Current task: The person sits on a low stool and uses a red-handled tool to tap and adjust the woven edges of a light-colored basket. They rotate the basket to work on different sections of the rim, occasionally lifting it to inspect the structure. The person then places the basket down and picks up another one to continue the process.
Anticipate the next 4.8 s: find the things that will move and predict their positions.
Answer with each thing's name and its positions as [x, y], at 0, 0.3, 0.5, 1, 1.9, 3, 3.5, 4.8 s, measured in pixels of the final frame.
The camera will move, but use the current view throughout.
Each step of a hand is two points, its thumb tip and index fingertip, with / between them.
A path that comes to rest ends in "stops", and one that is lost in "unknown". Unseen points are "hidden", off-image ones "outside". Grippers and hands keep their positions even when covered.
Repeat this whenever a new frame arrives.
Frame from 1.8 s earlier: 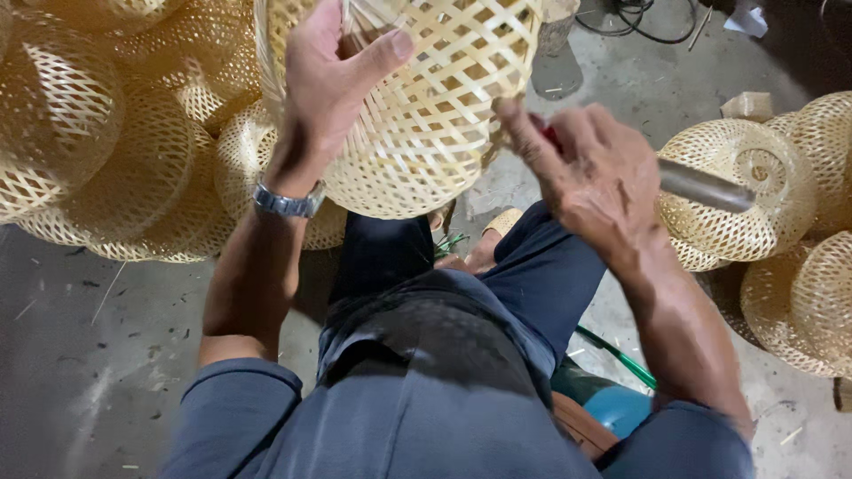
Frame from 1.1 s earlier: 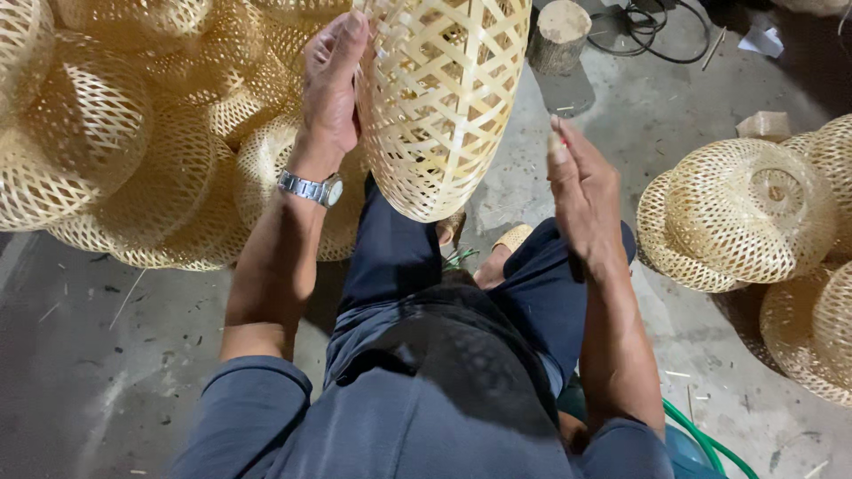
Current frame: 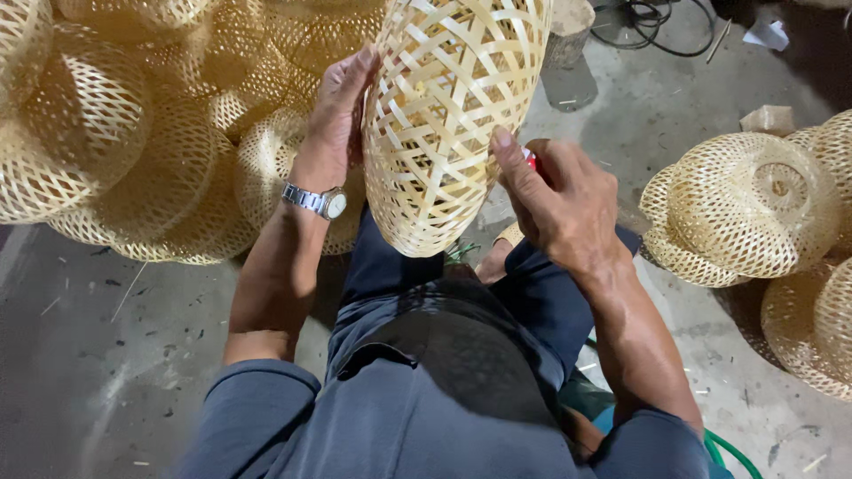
woven bamboo basket: [450, 100] [448, 103] [444, 102] [406, 87] [423, 100] [409, 84] [406, 79] [436, 64]
knife with red-wrapped handle: [566, 184] [562, 185] [556, 187] [569, 156] [498, 191] [505, 177] hidden [571, 161]
left hand: [369, 61]/[389, 84] [355, 68]/[379, 79] [352, 71]/[383, 73] [311, 65]/[349, 46] [336, 73]/[365, 90] [316, 72]/[345, 50] [307, 81]/[324, 37] [344, 80]/[369, 35]
right hand: [508, 172]/[493, 135] [510, 166]/[505, 133] [515, 166]/[516, 150] [552, 138]/[559, 118] [428, 203]/[433, 143] [496, 181]/[496, 127] [488, 179]/[491, 120] [537, 125]/[543, 90]

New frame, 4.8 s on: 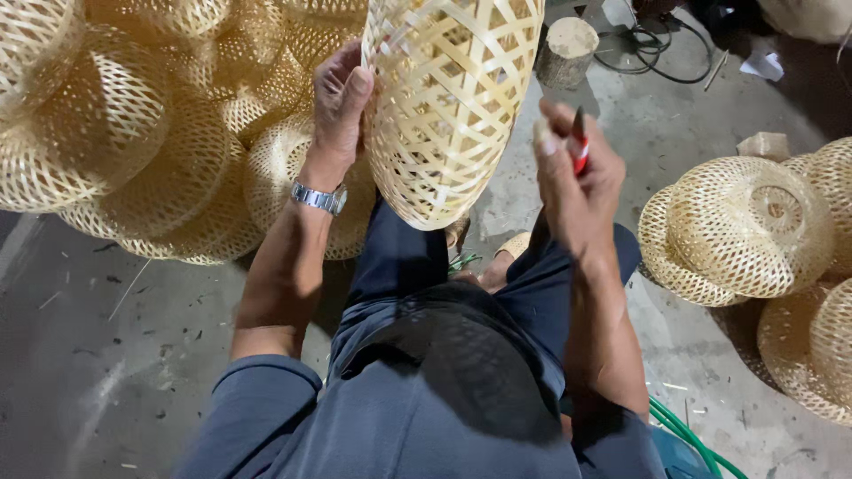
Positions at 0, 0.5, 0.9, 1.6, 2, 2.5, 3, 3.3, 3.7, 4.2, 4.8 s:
woven bamboo basket: [449, 77] [442, 71] [431, 82] [429, 90] [416, 93] [409, 99] [400, 95] [400, 97] [415, 107] [373, 108] [383, 111]
knife with red-wrapped handle: [575, 173] [548, 167] [536, 177] [565, 182] [584, 185] [551, 184] [571, 183] [571, 182] [561, 181] [612, 180] [579, 184]
left hand: [362, 88]/[386, 48] [414, 117]/[403, 60] [407, 136]/[397, 116] [432, 75]/[424, 26] [437, 87]/[419, 25] [443, 86]/[426, 30] [444, 86]/[420, 22] [445, 86]/[421, 28] [460, 139]/[396, 38] [463, 129]/[414, 48] [470, 138]/[408, 73]
right hand: [544, 137]/[549, 105] [505, 152]/[531, 65] [482, 170]/[523, 96] [573, 171]/[571, 128] [551, 170]/[585, 116] [520, 178]/[572, 115] [520, 168]/[562, 108] [516, 169]/[524, 114] [511, 163]/[507, 124] [531, 171]/[507, 135] [530, 164]/[515, 128]

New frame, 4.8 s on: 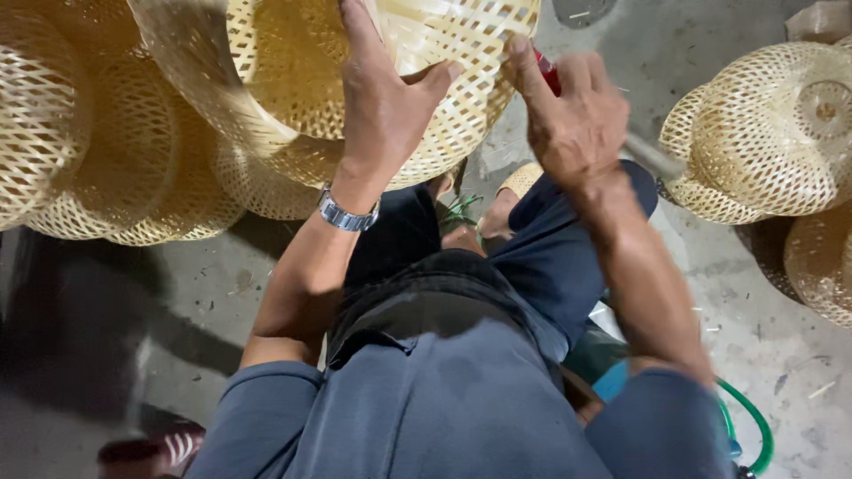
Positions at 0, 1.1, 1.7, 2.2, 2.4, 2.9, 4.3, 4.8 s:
woven bamboo basket: [339, 40] [341, 33] [331, 43] [353, 41] [344, 43] [307, 49] stops
knife with red-wrapped handle: [599, 109] [578, 120] [566, 132] [554, 143] [560, 134] [530, 175] [562, 116] [560, 155]
left hand: [456, 63]/outside [468, 76]/outside [438, 51]/outside [451, 59]/outside [459, 59]/outside [448, 56]/outside [441, 75]/[326, 13] [441, 74]/[318, 11]
right hand: [535, 86]/[514, 41] [528, 82]/[544, 33] [665, 30]/outside [493, 117]/[565, 40] [505, 114]/[546, 32] [484, 129]/[488, 77] [501, 85]/[549, 8] [473, 136]/[467, 86]

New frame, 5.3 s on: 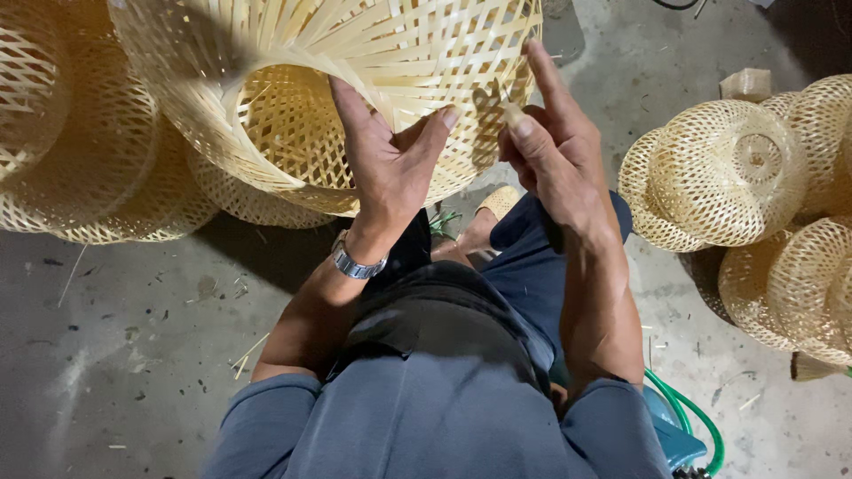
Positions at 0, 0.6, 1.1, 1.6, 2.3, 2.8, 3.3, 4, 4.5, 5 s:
knife with red-wrapped handle: [535, 166] [542, 171] [547, 174] [504, 170] [500, 171] [565, 159] [535, 164] [499, 209] [486, 174] [492, 178]
left hand: [447, 114]/[347, 44] [442, 106]/[339, 39] [406, 80]/[320, 9] [414, 76]/[326, 6] [426, 81]/[332, 5] [415, 79]/[338, 13] [427, 90]/[340, 11] [433, 101]/[335, 40] [437, 101]/[347, 43] [436, 100]/[342, 37]
right hand: [516, 119]/[537, 47] [482, 160]/[475, 121] [513, 162]/[553, 100] [462, 157]/[498, 73] [442, 155]/[475, 67] [540, 112]/[555, 71] [480, 147]/[524, 81] [465, 163]/[468, 121] [462, 160]/[514, 95] [459, 156]/[472, 116]

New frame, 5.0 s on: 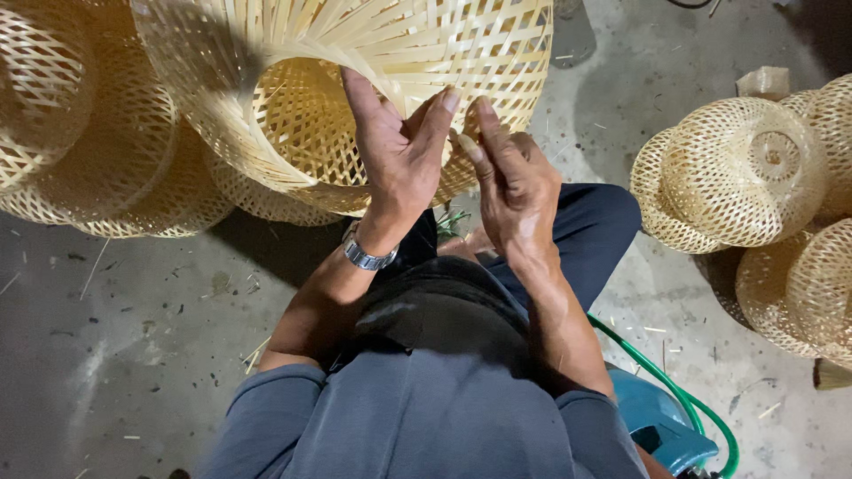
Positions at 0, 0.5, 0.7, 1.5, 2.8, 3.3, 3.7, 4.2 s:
woven bamboo basket: [343, 67] [371, 68] [376, 67] [395, 91] [423, 100] [438, 82] [403, 50] [436, 76]
knife with red-wrapped handle: [503, 176] [575, 158] [552, 156] [598, 163] [606, 186] [645, 115] [588, 159] [608, 186]
left hand: [448, 98]/[357, 36] [414, 107]/[338, 6] [416, 116]/[343, 7] [417, 119]/outside [383, 134]/[391, 2] [392, 89]/outside [424, 91]/outside [440, 107]/[418, 14]
right hand: [470, 154]/[484, 114] [537, 145]/[584, 75] [517, 156]/[569, 69] [528, 160]/[501, 125] [529, 175]/[507, 138] [614, 119]/[648, 56] [547, 145]/[605, 72] [550, 147]/[559, 100]

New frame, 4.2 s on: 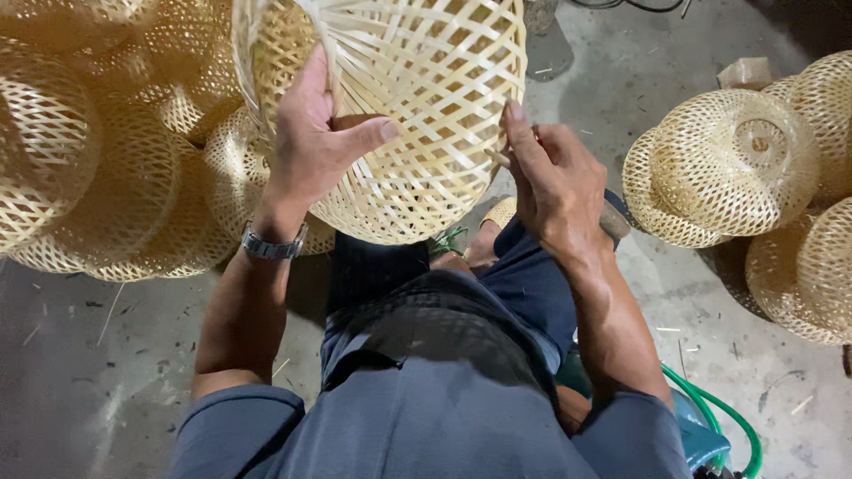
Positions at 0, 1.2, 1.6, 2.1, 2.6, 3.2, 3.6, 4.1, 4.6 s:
woven bamboo basket: [386, 96] [366, 102] [307, 63] [369, 56] [378, 62] [376, 79] [383, 74] [368, 34] [378, 17]
knife with red-wrapped handle: [566, 180] [561, 195] [550, 186] [507, 174] [466, 188] [465, 179] [469, 173] [494, 184] [479, 190]
left hand: [391, 124]/[364, 40] [416, 119]/[322, 59] [313, 77]/[260, 15] [286, 63]/[301, 51] [265, 41]/[269, 16] [266, 45]/[314, 33] [287, 44]/[295, 12] [241, 45]/[282, 58] outside
right hand: [508, 148]/[503, 103] [523, 172]/[515, 138] [526, 171]/[530, 157] [470, 157]/[486, 97] [404, 194]/[450, 107] [406, 183]/[438, 127] [404, 169]/[435, 128] [486, 142]/[492, 101] [472, 139]/[449, 138]

